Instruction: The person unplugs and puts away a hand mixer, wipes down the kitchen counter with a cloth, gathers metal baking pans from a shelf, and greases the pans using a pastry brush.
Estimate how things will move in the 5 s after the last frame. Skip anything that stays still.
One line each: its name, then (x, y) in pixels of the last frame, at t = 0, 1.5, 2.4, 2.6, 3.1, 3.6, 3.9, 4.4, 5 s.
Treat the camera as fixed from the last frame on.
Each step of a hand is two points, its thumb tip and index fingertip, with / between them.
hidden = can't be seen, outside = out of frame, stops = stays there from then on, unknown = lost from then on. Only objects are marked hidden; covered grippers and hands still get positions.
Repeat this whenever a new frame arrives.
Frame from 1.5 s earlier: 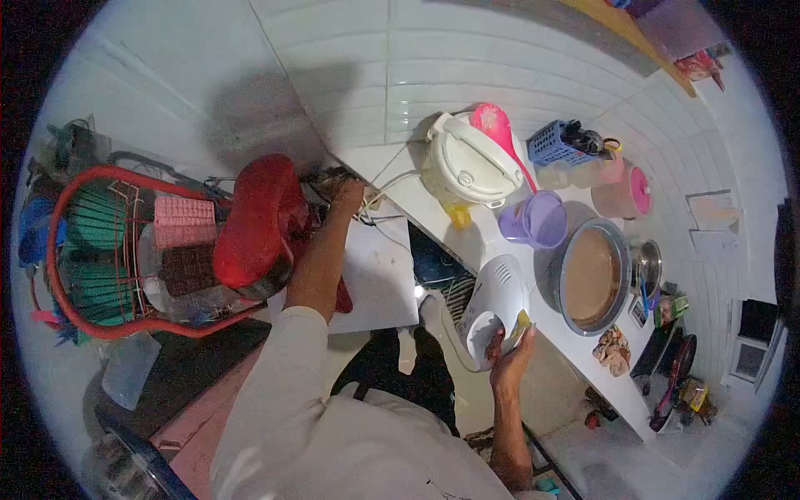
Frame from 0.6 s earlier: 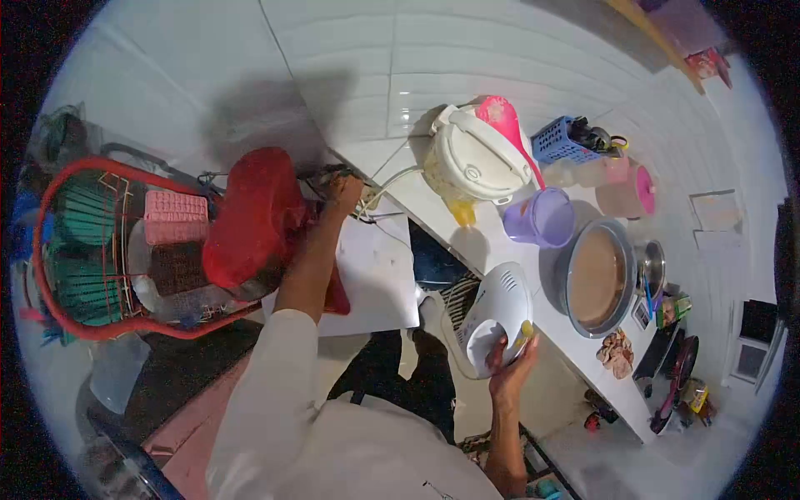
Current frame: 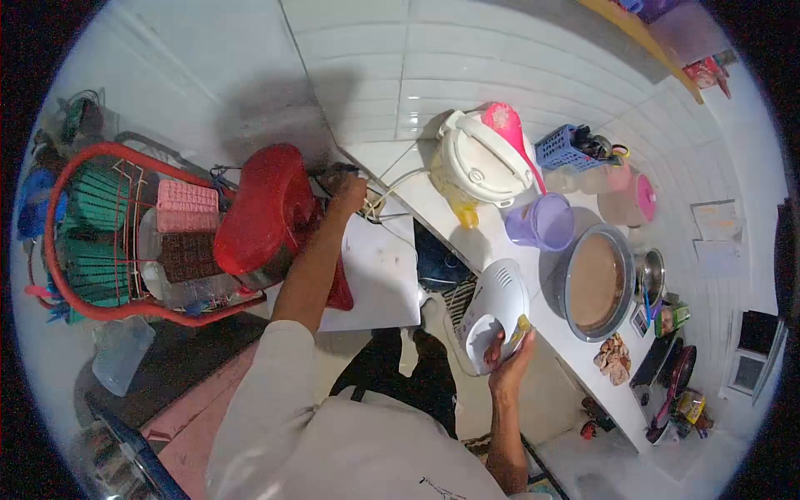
white hand mixer: (496, 314) (504, 344) (579, 456) (581, 476) outside outside outside outside (473, 492)
left hand: (358, 195)/(358, 191) (374, 276)/(378, 272) (570, 431)/(567, 425) (578, 453)/(575, 448) (570, 488)/(568, 482) outside/(568, 496) (576, 493)/(574, 490) (580, 465)/(576, 467) (513, 468)/(512, 469)
right hand: (538, 331)/(507, 332) (517, 349)/(498, 356) (547, 443)/(548, 434) (554, 463)/(554, 457) (565, 496)/(551, 491) outside outside outside (465, 489)/(464, 493)

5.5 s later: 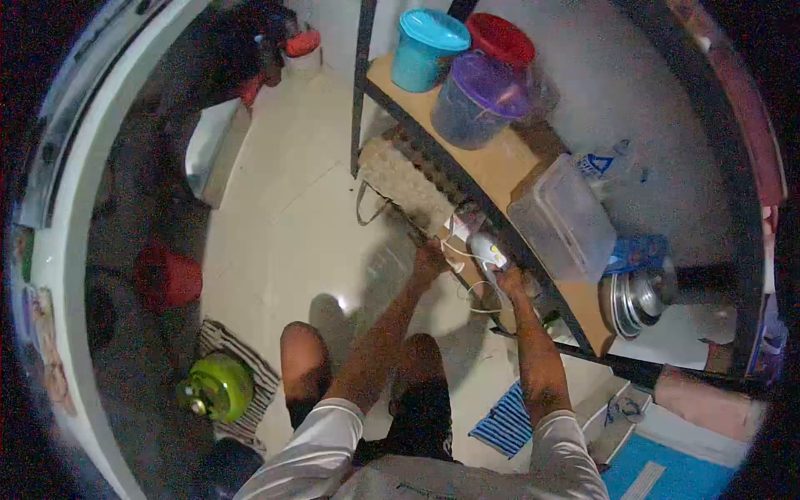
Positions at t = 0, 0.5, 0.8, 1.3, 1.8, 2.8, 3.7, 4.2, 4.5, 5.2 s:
white hand mixer: (488, 254) (491, 261) (495, 264) (496, 277) (496, 277) hidden hidden hidden hidden hidden
beige and orange cloth: (50, 350) (50, 350) (50, 350) (50, 350) (50, 350) (47, 359) hidden (31, 321) stops
left hand: (449, 256)/(447, 247) (454, 242)/(448, 233) (449, 255)/(447, 245) (236, 340)/(236, 355) (138, 489)/(152, 483) outside unknown
right hand: (490, 266)/(497, 259) (500, 272)/(505, 277) (472, 273)/(484, 257) (424, 328)/(420, 309) (261, 425)/(258, 402) (48, 379)/(32, 312) (39, 320)/(30, 306) unknown

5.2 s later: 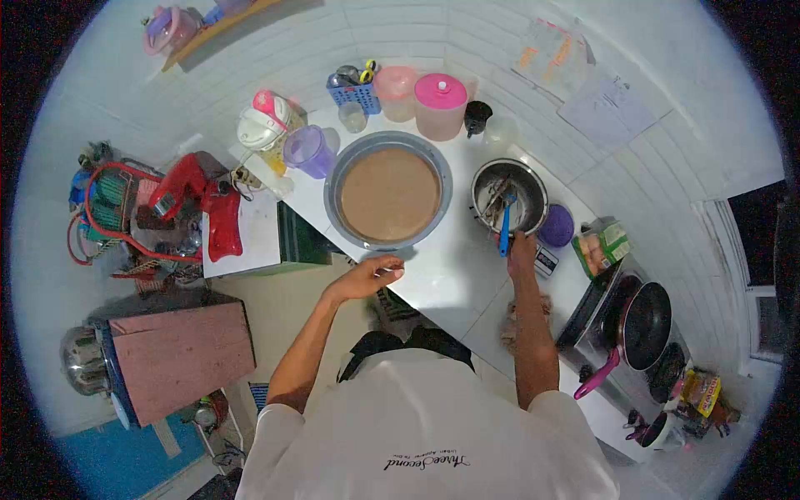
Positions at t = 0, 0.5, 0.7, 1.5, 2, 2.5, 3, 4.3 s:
steel bowl with beaters and blue spatula: (509, 197) (514, 234) (504, 245) (244, 247) (241, 232) (244, 225) (260, 229) (248, 228)
left hand: (402, 276)/(404, 265) (379, 285)/(386, 272) (350, 285)/(357, 272) (217, 299)/(227, 293) (198, 272)/(207, 268) (204, 277)/(211, 274) (203, 274)/(210, 273) (275, 275)/(284, 268)
right hand: (519, 232)/(519, 221) (521, 278)/(518, 280) (508, 299)/(507, 291) (258, 276)/(263, 281) (256, 242)/(255, 238) (256, 234)/(256, 222) (272, 237)/(276, 227) (380, 311)/(393, 311)

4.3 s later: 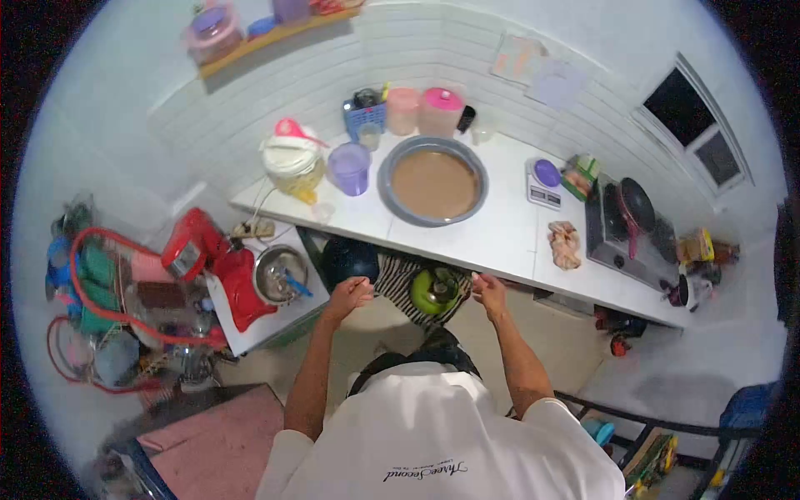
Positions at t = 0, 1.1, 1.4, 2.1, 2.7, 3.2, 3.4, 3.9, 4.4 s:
round purple lid: (546, 172) (546, 172) (546, 172) (543, 170) (553, 198) (503, 240) (455, 244) (366, 194) (350, 160)
left hand: (366, 282)/(366, 278) (522, 217)/(515, 218) (529, 208)/(522, 207) (500, 194)/(489, 196) (511, 205)/(505, 201) (477, 225)/(473, 221) (432, 229)/(431, 227) (346, 193)/(345, 190) (333, 163)/(327, 165)
right hand: (475, 273)/(478, 275) (563, 243)/(567, 238) (567, 229)/(573, 225) (537, 185)/(544, 158) (547, 210)/(554, 187) (508, 254)/(483, 237) (460, 249)/(434, 241) (369, 172)/(357, 190) (364, 150)/(366, 146)

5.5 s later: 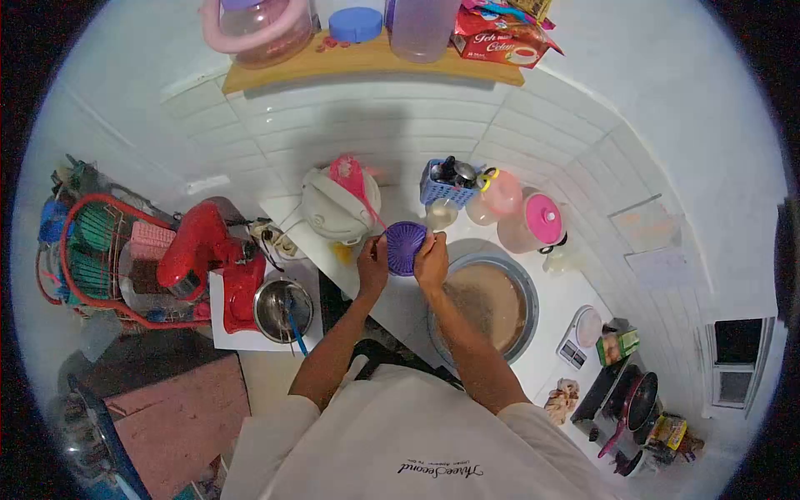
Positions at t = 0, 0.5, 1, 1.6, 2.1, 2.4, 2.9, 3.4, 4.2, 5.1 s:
beige and orange cloth: (562, 400) (562, 400) (562, 400) (562, 400) (562, 400) (565, 402) (551, 391) (560, 386) (543, 309) (549, 332)
round purple lid: (405, 247) (410, 234) (407, 196) stops
translucent purple container: (405, 252) (409, 242) (405, 206) stops
left hand: (384, 237)/(385, 238) (375, 240)/(381, 238) (350, 266)/(354, 260) (378, 269)/(383, 265) (485, 288)/(484, 285) (535, 320)/(533, 314) (546, 336)/(544, 333) (575, 389)/(575, 376) (569, 327)/(576, 319) (569, 330)/(561, 328)
right hand: (429, 231)/(431, 237) (419, 250)/(432, 247) (412, 210)/(423, 213) (444, 227)/(445, 225) (560, 356)/(552, 354) (556, 395)/(573, 396) (560, 397)/(565, 389) (577, 392)/(582, 381) (565, 364)/(589, 362) (569, 363)/(590, 361)

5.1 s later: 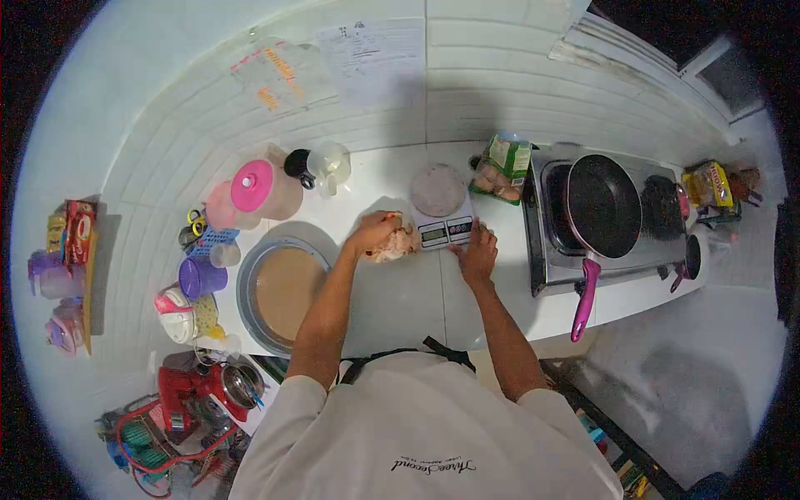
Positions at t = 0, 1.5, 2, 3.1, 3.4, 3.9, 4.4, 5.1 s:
beige and orange cloth: (391, 239) (447, 307) (499, 316) (461, 319) (461, 318) (451, 323) (392, 274) (378, 285)
grey basin of brown batter: (290, 296) (290, 296) (290, 296) (290, 296) (290, 296) (289, 298) (259, 312) (251, 317)
left hand: (396, 223)/(394, 226) (365, 275)/(375, 256) (346, 265)/(358, 247) (275, 339)/(284, 326) (244, 351)/(248, 345) (240, 306)/(239, 301) (221, 329)/(221, 327) (214, 335)/(218, 330)
right hand: (449, 245)/(477, 219) (435, 319)/(441, 296) (489, 328)/(498, 306) (454, 330)/(458, 310) (459, 330)/(457, 304) (440, 332)/(458, 307) (385, 280)/(401, 256) (382, 300)/(382, 275)

